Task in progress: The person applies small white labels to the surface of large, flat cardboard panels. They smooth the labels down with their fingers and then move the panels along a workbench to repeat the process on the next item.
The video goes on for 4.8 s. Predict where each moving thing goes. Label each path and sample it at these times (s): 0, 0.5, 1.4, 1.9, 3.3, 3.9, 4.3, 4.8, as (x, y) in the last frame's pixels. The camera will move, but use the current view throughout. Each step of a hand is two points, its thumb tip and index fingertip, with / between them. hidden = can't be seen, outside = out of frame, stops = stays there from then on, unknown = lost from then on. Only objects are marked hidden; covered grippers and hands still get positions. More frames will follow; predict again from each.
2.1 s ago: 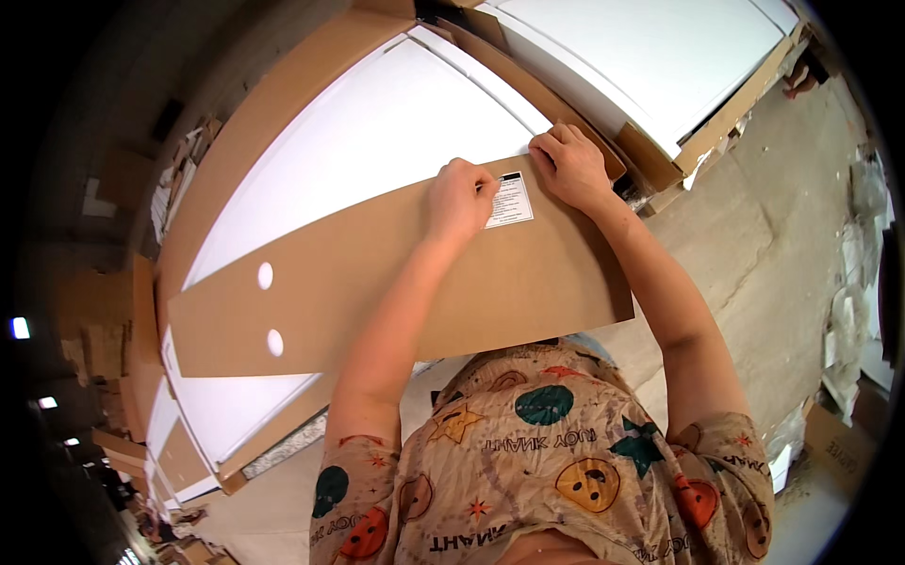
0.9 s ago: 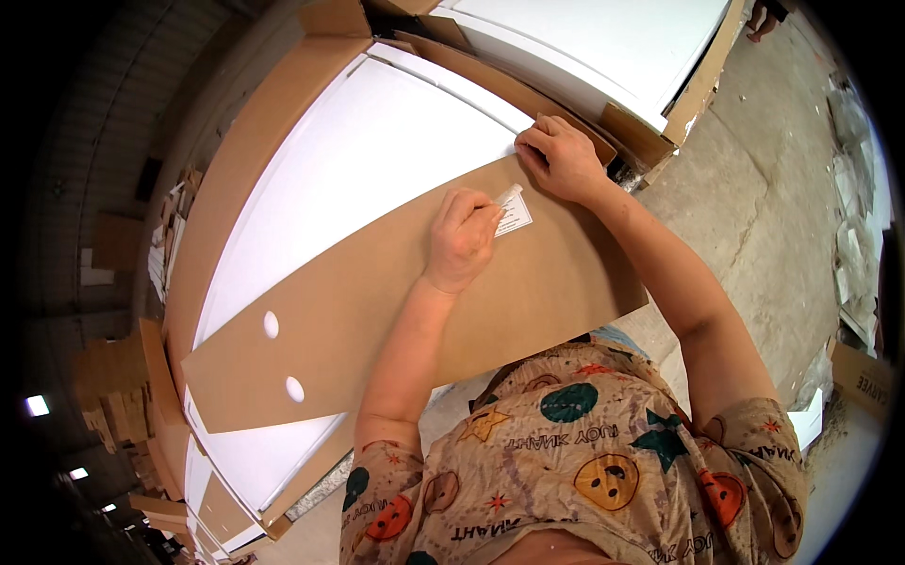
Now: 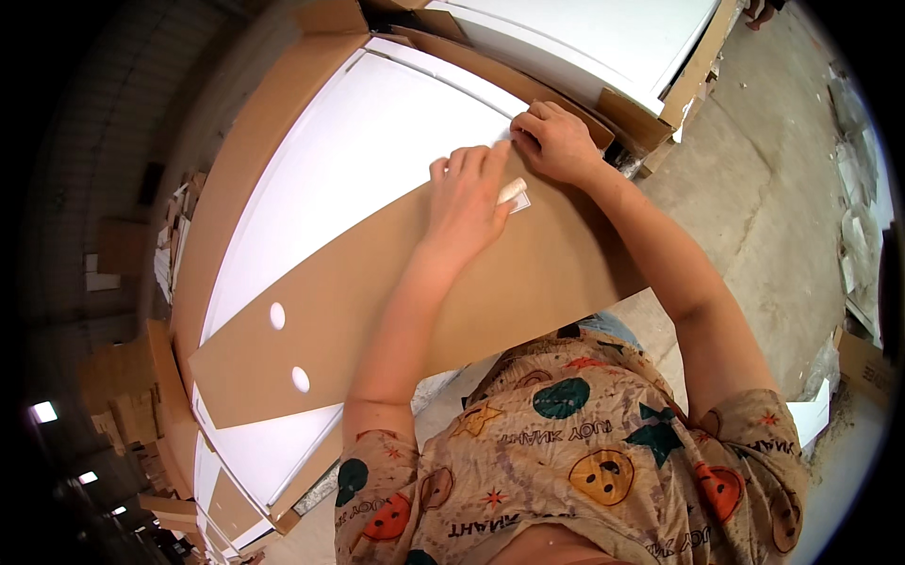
long brown panel with two round holes: (410, 282) (431, 280) (437, 279) (394, 283) (275, 267) (318, 447) (313, 440) (234, 321)
white printed warning label: (515, 195) (516, 205) (453, 223) (308, 372) hidden hidden hidden hidden
large white board: (361, 155) (361, 155) (361, 155) (361, 155) (323, 287) (252, 189) (229, 187) (200, 223)
left hand: (506, 190)/(507, 167) (497, 212)/(508, 205) (426, 232)/(441, 223) (298, 369)/(288, 346) (314, 437)/(280, 426) (196, 432)/(184, 441) (249, 422)/(226, 424) (264, 521)/(257, 495)
right hand: (521, 134)/(521, 131) (519, 131)/(521, 127) (521, 132)/(523, 128) (530, 111)/(531, 108) (378, 191)/(386, 162) (796, 361)/(830, 282) (399, 255)/(339, 269) (444, 129)/(382, 127)

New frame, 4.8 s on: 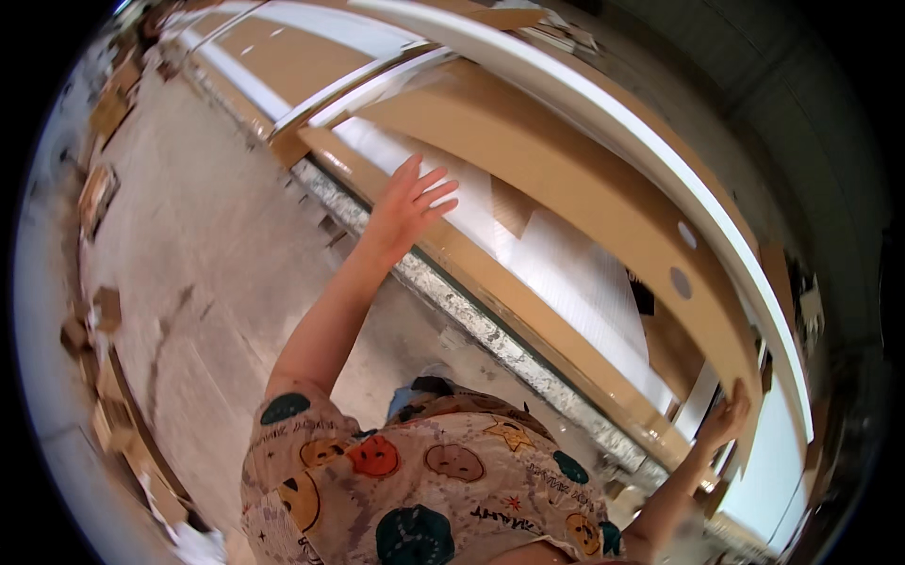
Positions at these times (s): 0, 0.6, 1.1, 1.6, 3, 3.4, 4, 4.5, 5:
large white board: (629, 134) (397, 92) stops
left hand: (412, 169)/(419, 155) (430, 300)/(424, 291) (427, 231)/(432, 192) (384, 255)/(396, 218) (200, 62)/(201, 61) (214, 55)/(217, 49) (217, 57)/(230, 47) stops
right hand: (729, 402)/(740, 379) (630, 399)/(633, 385) (601, 230)/(608, 210) (594, 261)/(605, 240) (248, 54)/(250, 49) (226, 48)/(229, 47) (221, 58)/(222, 59) stops

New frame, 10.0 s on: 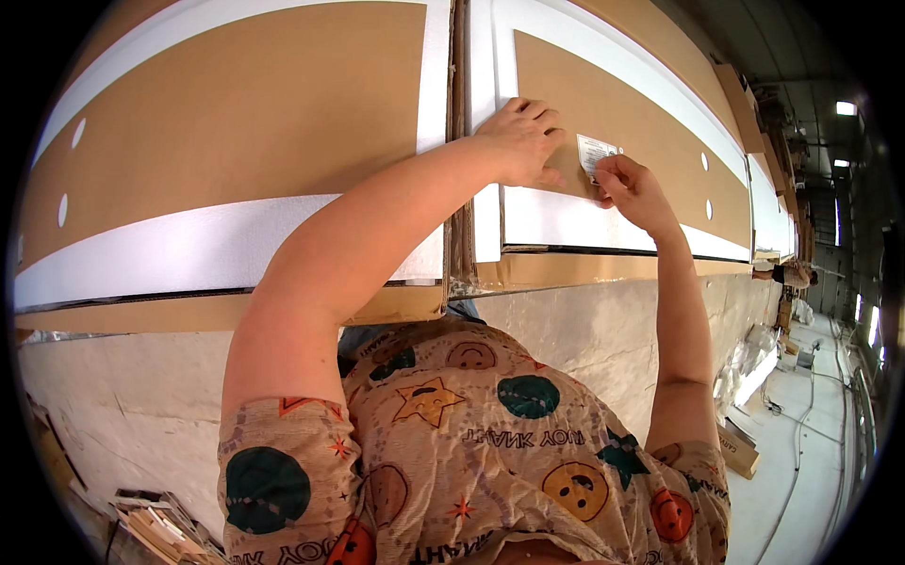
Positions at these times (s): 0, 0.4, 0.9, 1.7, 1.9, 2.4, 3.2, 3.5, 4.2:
right hand: (597, 177)/(598, 180) (587, 166)/(596, 171) (584, 174)/(598, 174) (587, 156)/(597, 164) (590, 158)/(600, 163) (581, 142)/(591, 152) (634, 138)/(616, 156) (590, 141)/(597, 158) (600, 159)/(597, 175)

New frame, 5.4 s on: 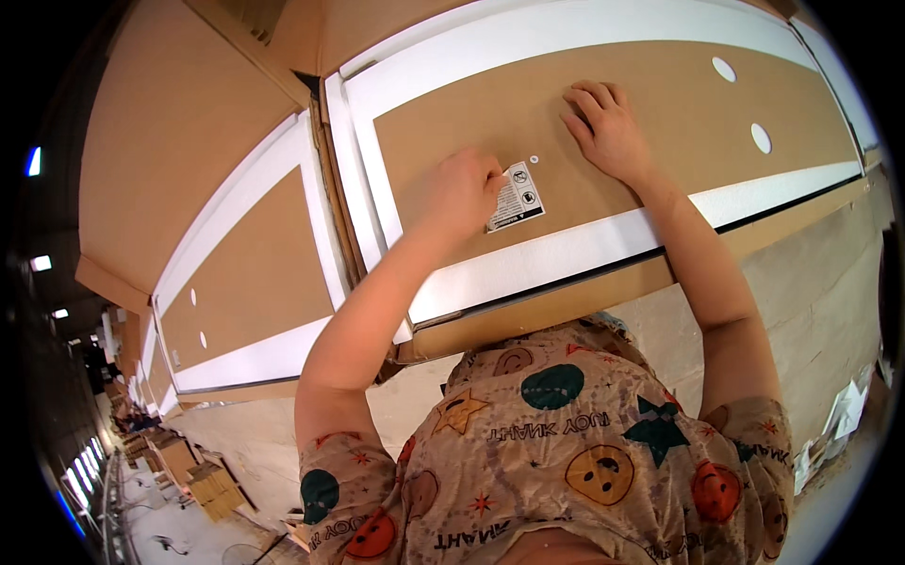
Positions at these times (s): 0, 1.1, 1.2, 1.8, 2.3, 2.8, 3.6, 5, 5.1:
small torn label scrap: hidden (420, 136) (391, 145) (431, 118) (437, 120) (437, 124) (446, 122) (453, 122) (453, 121)
left hand: (501, 181)/(487, 181) (455, 157)/(422, 126) (435, 160)/(402, 130) (457, 158)/(437, 114) (462, 155)/(444, 114) (462, 154)/(446, 115) (465, 153)/(455, 116) (458, 160)/(460, 117) (458, 160)/(462, 115)
right hand: (571, 115)/(571, 97) (570, 121)/(565, 99) (550, 150)/(537, 127) (544, 177)/(522, 171) (555, 185)/(534, 176) (542, 179)/(528, 174) (545, 190)/(547, 192) (530, 206)/(533, 202) (530, 207)/(535, 202)

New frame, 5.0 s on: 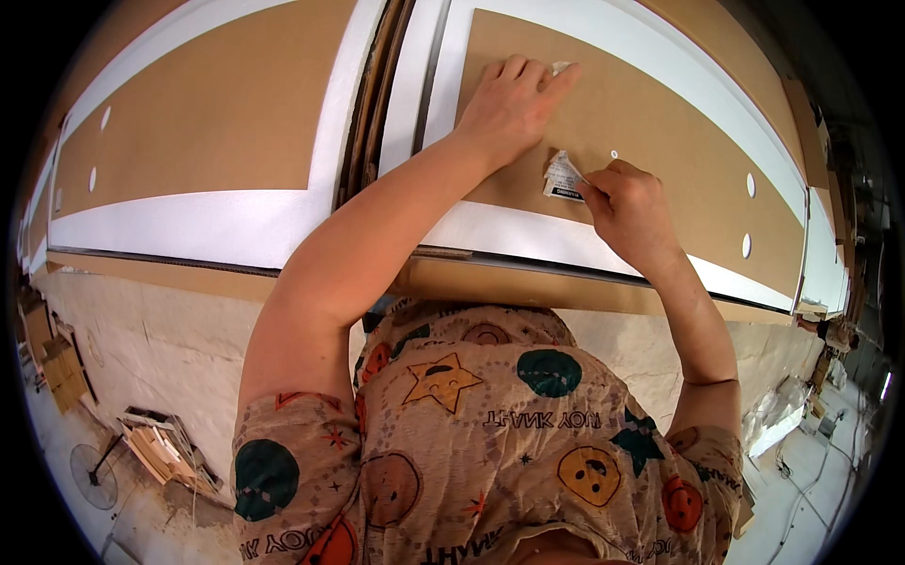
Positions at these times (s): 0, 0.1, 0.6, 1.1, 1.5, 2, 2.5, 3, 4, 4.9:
white printed warning label: (566, 178) (565, 178) (572, 176) (572, 175) (574, 172) (571, 170) (743, 168) (552, 268) (463, 419) hidden
left hand: (530, 101)/(574, 70) (530, 100)/(576, 70) (537, 103)/(574, 70) (540, 109)/(577, 72) (538, 106)/(575, 69) (539, 108)/(576, 67) (546, 92)/(572, 60) (509, 260)/(541, 244) (414, 420)/(421, 408) (492, 160)/(509, 146)
right hand: (585, 187)/(589, 185) (583, 188)/(588, 186) (590, 204)/(600, 179) (589, 182)/(598, 196) (612, 169)/(628, 165) (587, 170)/(595, 186) (755, 180)/(737, 183) (539, 274)/(567, 256) (460, 424)/(456, 408) (646, 199)/(628, 198)

